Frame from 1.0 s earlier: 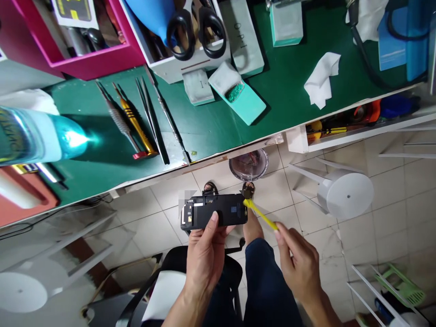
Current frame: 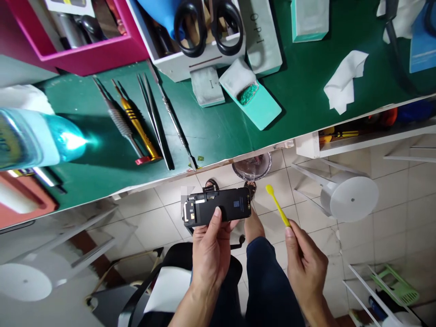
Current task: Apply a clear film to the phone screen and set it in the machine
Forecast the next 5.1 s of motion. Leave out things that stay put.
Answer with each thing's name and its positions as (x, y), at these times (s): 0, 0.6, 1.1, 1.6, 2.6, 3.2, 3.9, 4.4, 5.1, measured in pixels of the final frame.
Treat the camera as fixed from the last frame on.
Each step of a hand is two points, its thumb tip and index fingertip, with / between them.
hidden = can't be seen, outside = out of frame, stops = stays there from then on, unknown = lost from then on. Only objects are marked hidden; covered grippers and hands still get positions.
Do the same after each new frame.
black phone screen assembly: (218, 206) (210, 204) (137, 257) (63, 300) (54, 315) (52, 313) (47, 316) outside hidden
yellow toothbrush: (280, 209) (259, 231) (235, 209) (164, 128) (154, 178) stops
left hand: (219, 205)/(216, 194) (212, 204)/(211, 194) (140, 258)/(148, 240) (49, 311)/(84, 272) (43, 323)/(71, 292) (44, 321)/(72, 289) (35, 324)/(70, 289) unknown
right hand: (284, 235)/(280, 222) (273, 248)/(269, 236) (251, 229)/(243, 213) (197, 161)/(205, 134) (89, 289)/(108, 283) (92, 297)/(105, 280) (78, 313)/(97, 281) unknown

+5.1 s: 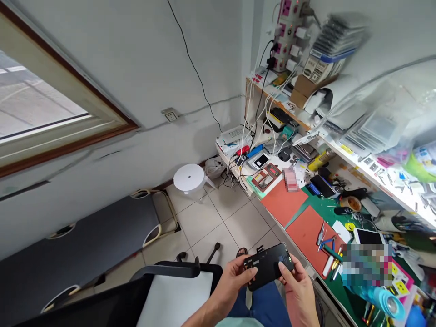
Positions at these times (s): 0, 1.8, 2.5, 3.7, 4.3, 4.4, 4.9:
black phone screen assembly: (268, 265) hidden (231, 135) (233, 137) stops
left hand: (258, 267)/(258, 266) (219, 134)/(222, 134) (220, 137)/(224, 134) (219, 140)/(223, 137) stops

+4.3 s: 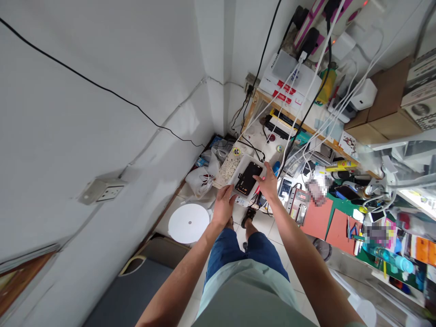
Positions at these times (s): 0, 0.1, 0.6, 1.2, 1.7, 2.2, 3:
left hand: (234, 194)/(235, 185) (234, 194)/(235, 185) (234, 194)/(235, 185) (226, 198)/(225, 190) (263, 229)/(266, 223) (287, 221)/(283, 215) (287, 219)/(283, 213)
right hand: (256, 175)/(264, 161) (256, 175)/(264, 161) (256, 175)/(266, 162) (261, 199)/(259, 198) (312, 231)/(312, 234) (308, 185)/(307, 182) (304, 188)/(302, 185)

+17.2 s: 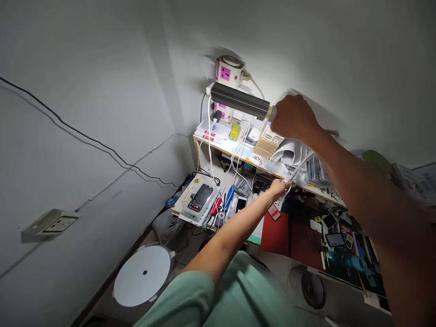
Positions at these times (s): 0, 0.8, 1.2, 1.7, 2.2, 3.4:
smartphone with reddish lit display: (274, 212) (274, 212) (274, 207) (265, 220) (254, 213) (259, 215)
left hand: (293, 179)/(291, 179) (272, 189)/(267, 188) (256, 241)/(255, 252) (262, 219)/(264, 218) (246, 208)/(252, 203) (250, 211)/(255, 203)
right hand: (279, 121)/(281, 122) (308, 202)/(301, 201) (272, 211)/(276, 201) (264, 225)/(270, 214) (259, 227)/(263, 212) (273, 228)/(270, 221)

